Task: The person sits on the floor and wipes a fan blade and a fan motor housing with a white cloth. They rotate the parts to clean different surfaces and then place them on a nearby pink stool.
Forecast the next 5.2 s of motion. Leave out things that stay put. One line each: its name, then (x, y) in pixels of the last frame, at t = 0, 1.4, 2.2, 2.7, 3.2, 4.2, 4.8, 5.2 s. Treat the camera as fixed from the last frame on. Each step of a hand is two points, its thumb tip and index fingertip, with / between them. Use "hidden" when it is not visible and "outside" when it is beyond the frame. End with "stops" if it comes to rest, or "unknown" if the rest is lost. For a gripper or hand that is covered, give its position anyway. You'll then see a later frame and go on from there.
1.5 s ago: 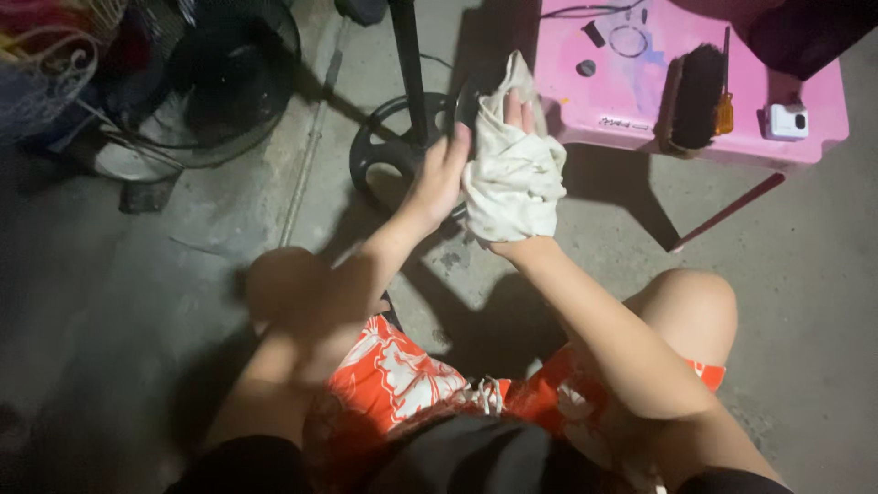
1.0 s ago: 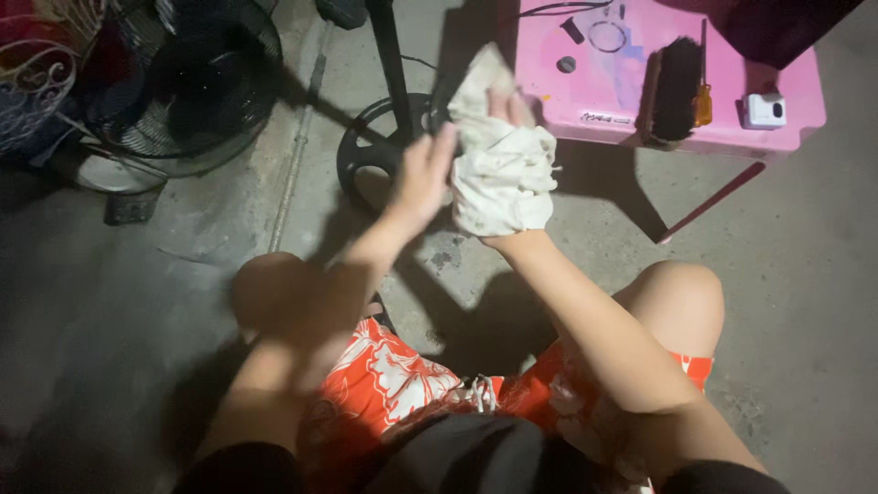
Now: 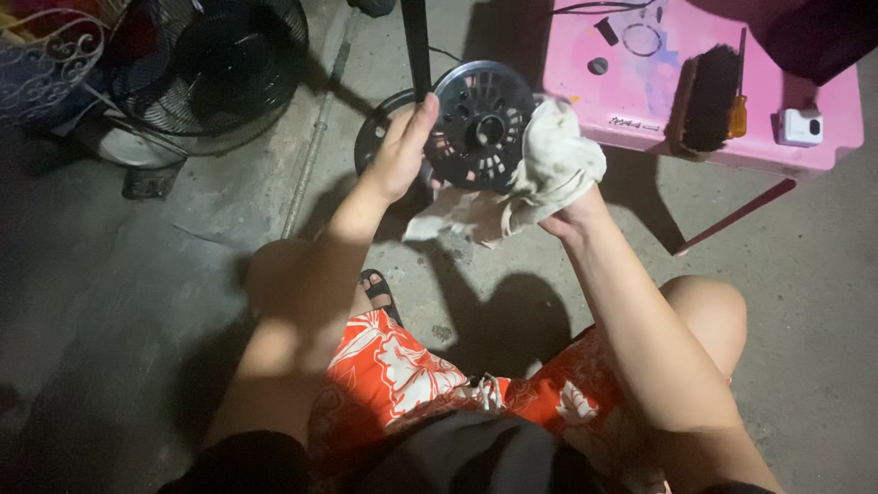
white cloth: (545, 172) (557, 153) (552, 175) (546, 170) (544, 182) (558, 168) (558, 158) (545, 199)
round black vented motor cover: (480, 126) (479, 160) (489, 170) (484, 211) (484, 218) (476, 123) (516, 141) (536, 136)
left hand: (429, 94)/(463, 120) (484, 181)/(481, 128) (493, 185)/(491, 142) (478, 225)/(480, 196) (476, 218)/(488, 195) (464, 126)/(464, 109) (537, 187)/(515, 107) (523, 193)/(515, 120)
right hand: (516, 149)/(527, 130) (531, 155)/(536, 134) (525, 163)/(538, 136) (527, 208)/(520, 159) (520, 206)/(513, 158) (562, 129)/(558, 128) (488, 151)/(500, 123) (522, 141)/(517, 123)

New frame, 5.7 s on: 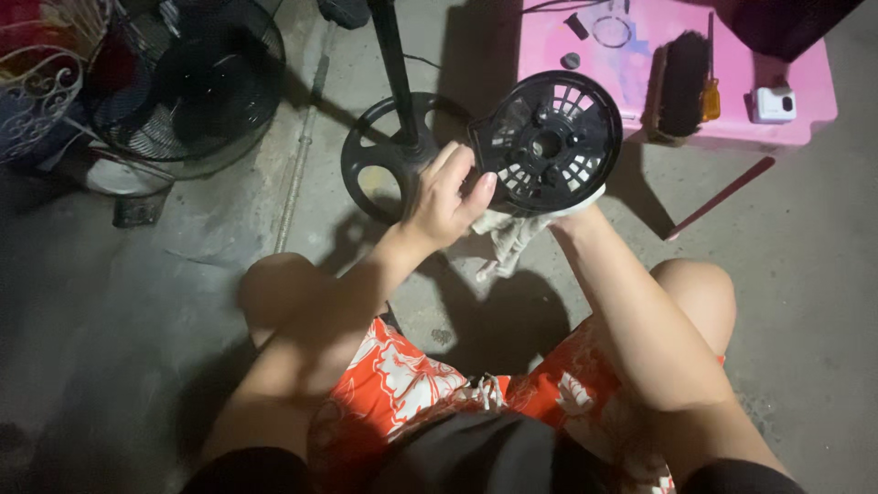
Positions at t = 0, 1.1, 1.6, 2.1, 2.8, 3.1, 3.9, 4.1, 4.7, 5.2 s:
white cloth: (519, 231) (547, 153) (527, 161) (520, 182) (571, 164) (549, 174) (575, 165) (539, 182) (521, 200) (511, 216)
round black vented motor cover: (549, 143) (506, 125) (441, 129) (485, 155) (504, 126) (454, 135) (442, 105) (448, 107) (456, 115) (473, 120)
left hand: (489, 177)/(481, 170) (492, 159)/(494, 142) (470, 146)/(444, 94) (489, 145)/(482, 107) (473, 139)/(458, 101) (472, 132)/(466, 101) (376, 100)/(449, 79) (388, 100)/(455, 85) (396, 90)/(458, 80) (414, 99)/(475, 97)
right hand: (503, 152)/(511, 127) (517, 132)/(538, 105) (512, 139)/(520, 115) (512, 149)/(508, 118) (525, 135)/(528, 107) (517, 128)/(517, 105) (541, 145)/(548, 129) (489, 162)/(495, 143) (465, 190)/(468, 169) (461, 205)/(467, 181)

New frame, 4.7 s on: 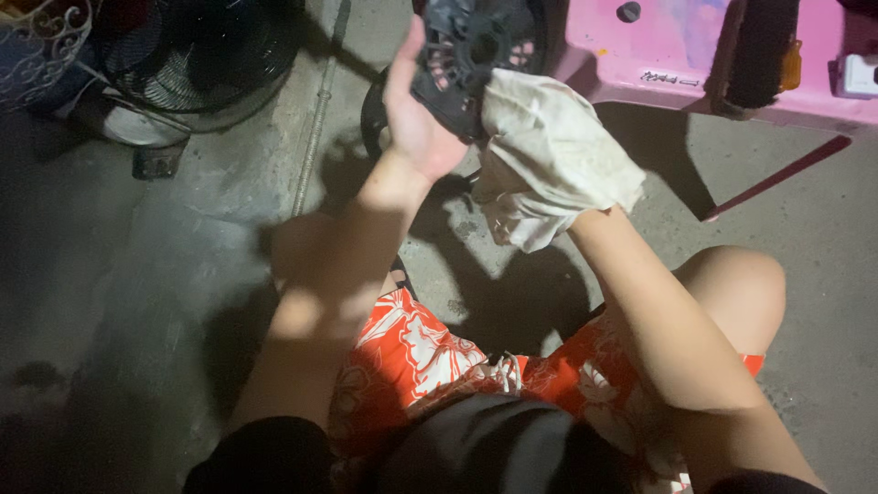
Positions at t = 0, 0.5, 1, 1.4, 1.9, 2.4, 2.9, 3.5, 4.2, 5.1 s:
white cloth: (551, 158) (539, 176) (499, 182) (495, 179) (560, 135) (587, 122) (583, 114) (569, 134) (573, 134) (567, 122)
round black vented motor cover: (480, 55) (499, 61) (499, 53) (496, 48) (443, 31) (496, 78) (503, 82) (526, 111) (518, 87) (528, 87)
left hand: (410, 24)/(484, 10) (431, 35)/(503, 32) (428, 49)/(521, 54) (421, 45)/(523, 43) (371, 30)/(460, 6) (446, 81)/(494, 73) (473, 87)/(501, 105) (535, 152)/(506, 146) (517, 115)/(515, 127) (517, 119)/(524, 116)
right hand: (488, 145)/(492, 121) (483, 163)/(490, 134) (456, 197)/(460, 165) (455, 195)/(454, 165) (515, 130)/(521, 105) (533, 95)/(549, 87) (534, 102)/(564, 85) (550, 77)/(541, 108) (542, 127)/(543, 102) (533, 113)/(550, 154)

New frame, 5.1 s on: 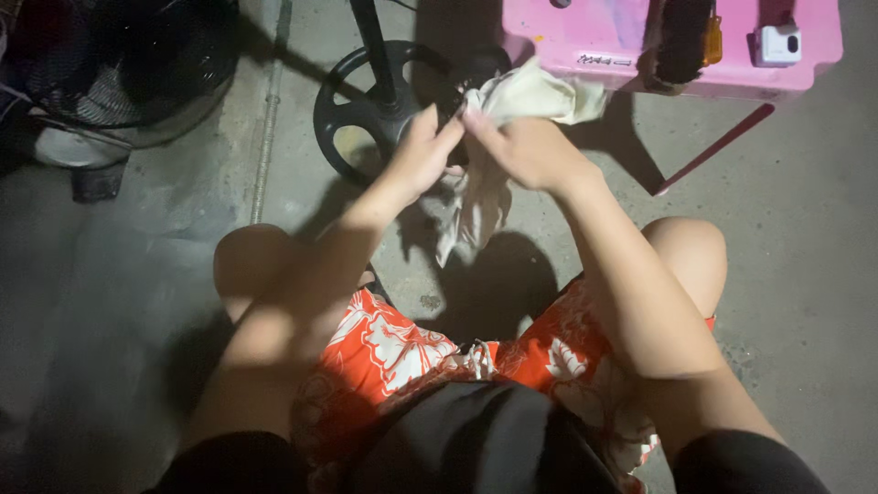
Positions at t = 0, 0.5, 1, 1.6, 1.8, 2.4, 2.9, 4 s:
white cloth: (514, 117) (479, 139) (476, 143) (455, 69) (442, 96) (454, 105) (475, 105) (543, 84)
round black vented motor cover: (473, 85) (364, 49) (382, 38) (421, 39) (404, 38) (434, 49) (446, 95) (509, 79)
left hand: (465, 116)/(473, 113) (347, 40)/(357, 49) (367, 43)/(382, 46) (403, 65)/(418, 64) (391, 62)/(410, 59) (389, 65)/(420, 90) (437, 88)/(451, 76) outside/(490, 24)
right hand: (481, 110)/(503, 149) (499, 155)/(493, 141) (500, 131)/(517, 107) (450, 120)/(458, 66) (446, 123)/(444, 93) (450, 135)/(451, 115) (509, 78)/(475, 58) (583, 41)/(557, 57)

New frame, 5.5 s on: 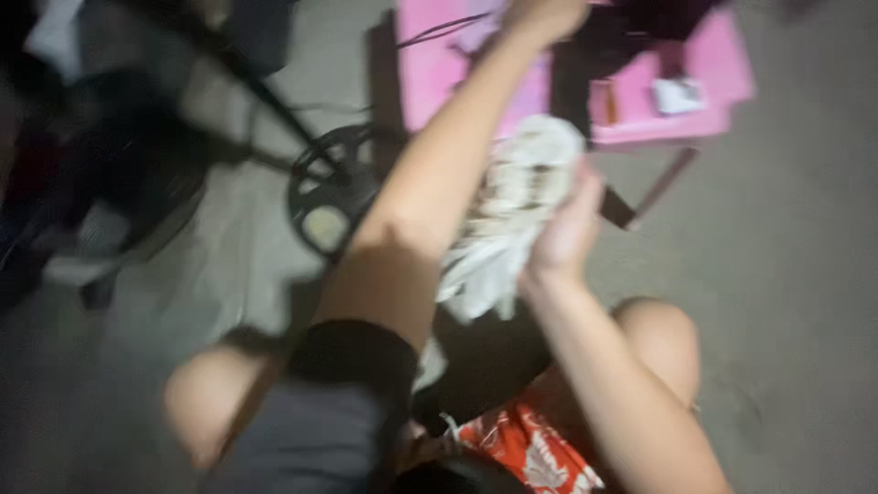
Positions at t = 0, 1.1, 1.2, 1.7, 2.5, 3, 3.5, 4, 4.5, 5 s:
white cloth: (510, 213) (425, 264) (438, 261) (484, 257) (403, 236) (403, 215) (414, 270) (383, 216) (408, 290) (373, 299)
small black plastic ring nut: hidden hidden hidden hidden (133, 129) (337, 178) (377, 219) (375, 200) (368, 201) hidden
right hand: (586, 162)/(535, 140) (425, 194)/(415, 204) (449, 201)/(442, 213) (507, 225)/(494, 226) (428, 176)/(401, 184) (429, 184)/(398, 159) (393, 242)/(379, 236) (374, 248)/(376, 235) (389, 244)/(375, 221) (380, 220)/(372, 220)

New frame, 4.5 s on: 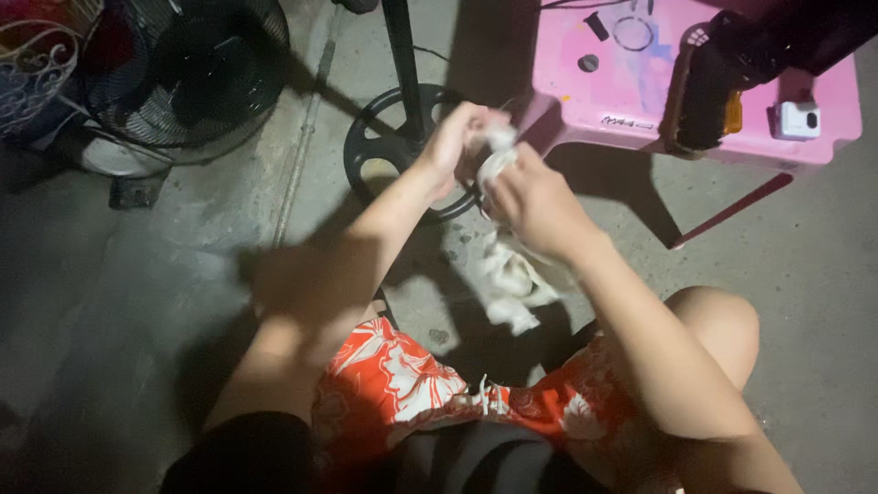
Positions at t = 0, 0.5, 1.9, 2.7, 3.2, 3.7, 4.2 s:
white cloth: (510, 247) (474, 249) (461, 252) (464, 252) (511, 201) (495, 159) (464, 225)
small black plastic ring nut: (480, 158) hidden hidden (478, 140) (465, 124) (462, 152) hidden
left hand: (486, 110)/(512, 118) (507, 119)/(514, 89) (484, 119)/(485, 95) (488, 113)/(495, 111) (460, 96)/(468, 95) (476, 112)/(486, 128) (469, 117)/(495, 110)
right hand: (502, 199)/(494, 175) (501, 175)/(490, 174) (481, 182)/(472, 182) (484, 173)/(484, 166) (503, 169)/(502, 151) (478, 182)/(480, 173) (479, 171)/(467, 167)

